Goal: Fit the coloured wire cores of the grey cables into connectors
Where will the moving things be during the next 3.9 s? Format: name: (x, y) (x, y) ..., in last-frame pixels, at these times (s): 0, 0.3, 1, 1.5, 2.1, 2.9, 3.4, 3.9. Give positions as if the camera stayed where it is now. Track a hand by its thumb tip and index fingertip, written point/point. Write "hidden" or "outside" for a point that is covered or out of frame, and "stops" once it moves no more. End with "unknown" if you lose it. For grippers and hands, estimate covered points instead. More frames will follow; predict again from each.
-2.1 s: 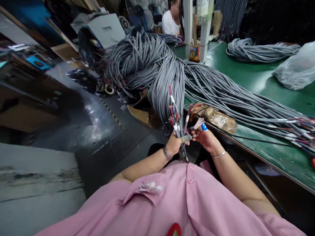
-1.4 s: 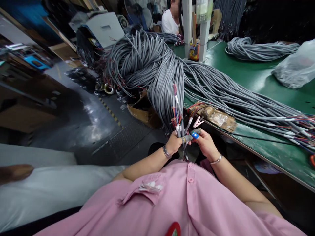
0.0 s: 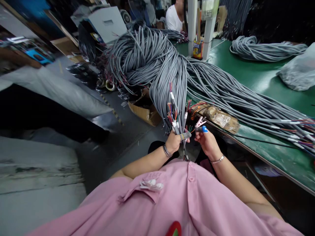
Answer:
bunch of grey cables with coloured wire ends: (178, 125) (180, 122) (182, 122) (181, 121) (180, 123) (180, 121) (180, 123) (167, 123)
left hand: (191, 133)/(188, 135) (193, 133)/(190, 136) (196, 133)/(192, 136) (195, 132)/(191, 135) (194, 133)/(190, 136) (194, 130)/(191, 133) (192, 132)/(190, 135) (179, 132)/(182, 126)
right hand: (203, 128)/(198, 131) (207, 121)/(200, 125) (210, 120)/(200, 123) (206, 120)/(200, 123) (211, 119)/(200, 122) (207, 118)/(200, 122) (211, 119)/(200, 123) (205, 129)/(197, 131)

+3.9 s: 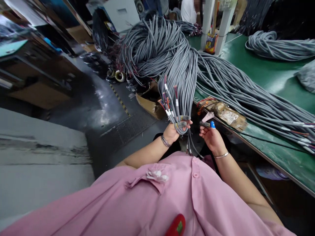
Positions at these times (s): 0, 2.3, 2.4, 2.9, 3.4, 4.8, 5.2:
bunch of grey cables with coloured wire ends: (175, 114) (165, 115) (164, 114) (174, 121) (195, 128) (185, 121) (184, 120)
left hand: (186, 124)/(189, 119) (173, 128)/(180, 128) (173, 129)/(181, 129) (181, 140)/(185, 137) (191, 147)/(190, 139) (197, 131)/(194, 134) (196, 128)/(193, 133)
right hand: (212, 124)/(204, 126) (190, 143)/(191, 144) (188, 142)/(190, 146) (186, 146)/(185, 144) (197, 139)/(199, 137) (199, 128)/(199, 129) (200, 129)/(200, 130)

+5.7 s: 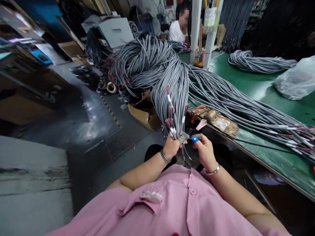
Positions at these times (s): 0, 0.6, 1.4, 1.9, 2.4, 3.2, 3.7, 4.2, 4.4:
bunch of grey cables with coloured wire ends: (176, 128) (180, 125) (190, 120) (193, 120) (193, 120) (189, 121) (190, 120) (192, 121) (189, 123)
left hand: (188, 136)/(186, 140) (191, 136)/(187, 141) (196, 135)/(192, 137) (199, 135)/(198, 136) (198, 135)/(198, 135) (194, 138)/(191, 140) (195, 134)/(194, 136) (198, 135)/(197, 135) (196, 137)/(192, 139)
right hand: (194, 138)/(193, 139) (208, 127)/(200, 130) (210, 122)/(201, 126) (210, 120)/(201, 127) (211, 119)/(203, 127) (209, 121)/(201, 126) (207, 121)/(200, 126) unknown

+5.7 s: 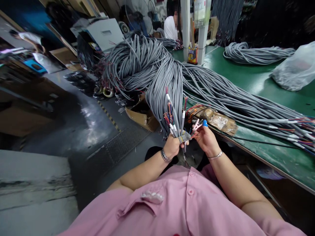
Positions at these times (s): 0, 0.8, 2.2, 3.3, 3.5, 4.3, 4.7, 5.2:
left hand: (189, 134)/(188, 139) (189, 133)/(188, 138) (190, 134)/(190, 137) (189, 136)/(188, 139) (190, 135)/(188, 139) (188, 138)/(186, 141) (192, 145)/(189, 147) (190, 140)/(189, 144)
right hand: (203, 122)/(196, 125) (202, 120)/(197, 123) (203, 119)/(197, 123) (205, 121)/(198, 124) (204, 122)/(197, 125) (201, 125)/(192, 132) (191, 139)/(190, 139) (192, 138)/(191, 138)

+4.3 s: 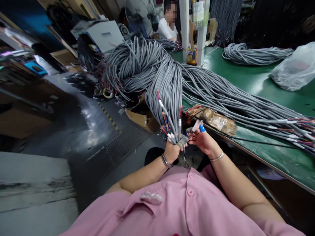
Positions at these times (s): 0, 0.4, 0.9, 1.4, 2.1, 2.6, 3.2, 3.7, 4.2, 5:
left hand: (187, 139)/(185, 142) (192, 146)/(188, 148) (190, 141)/(188, 145) (186, 137)/(186, 141) (185, 136)/(184, 140) (191, 136)/(189, 140) (192, 137)/(188, 142) (190, 135)/(189, 140) stops
right hand: (201, 126)/(192, 132) (190, 139)/(190, 140) (191, 138)/(191, 139) (189, 136)/(190, 138) (195, 136)/(193, 137) (202, 122)/(195, 128) (207, 122)/(196, 127) (205, 122)/(197, 127) (203, 121)/(197, 125) (204, 123)/(196, 127)

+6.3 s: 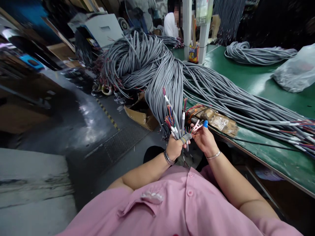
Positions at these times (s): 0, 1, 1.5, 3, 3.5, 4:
left hand: (190, 134)/(188, 139) (190, 135)/(188, 140) (187, 135)/(187, 138) (194, 146)/(189, 147) (190, 141)/(188, 142) (191, 141)/(189, 144)
right hand: (204, 122)/(196, 126) (205, 122)/(198, 125) (205, 123)/(197, 126) (193, 138)/(192, 139) (199, 134)/(196, 136) (195, 135)/(194, 138)

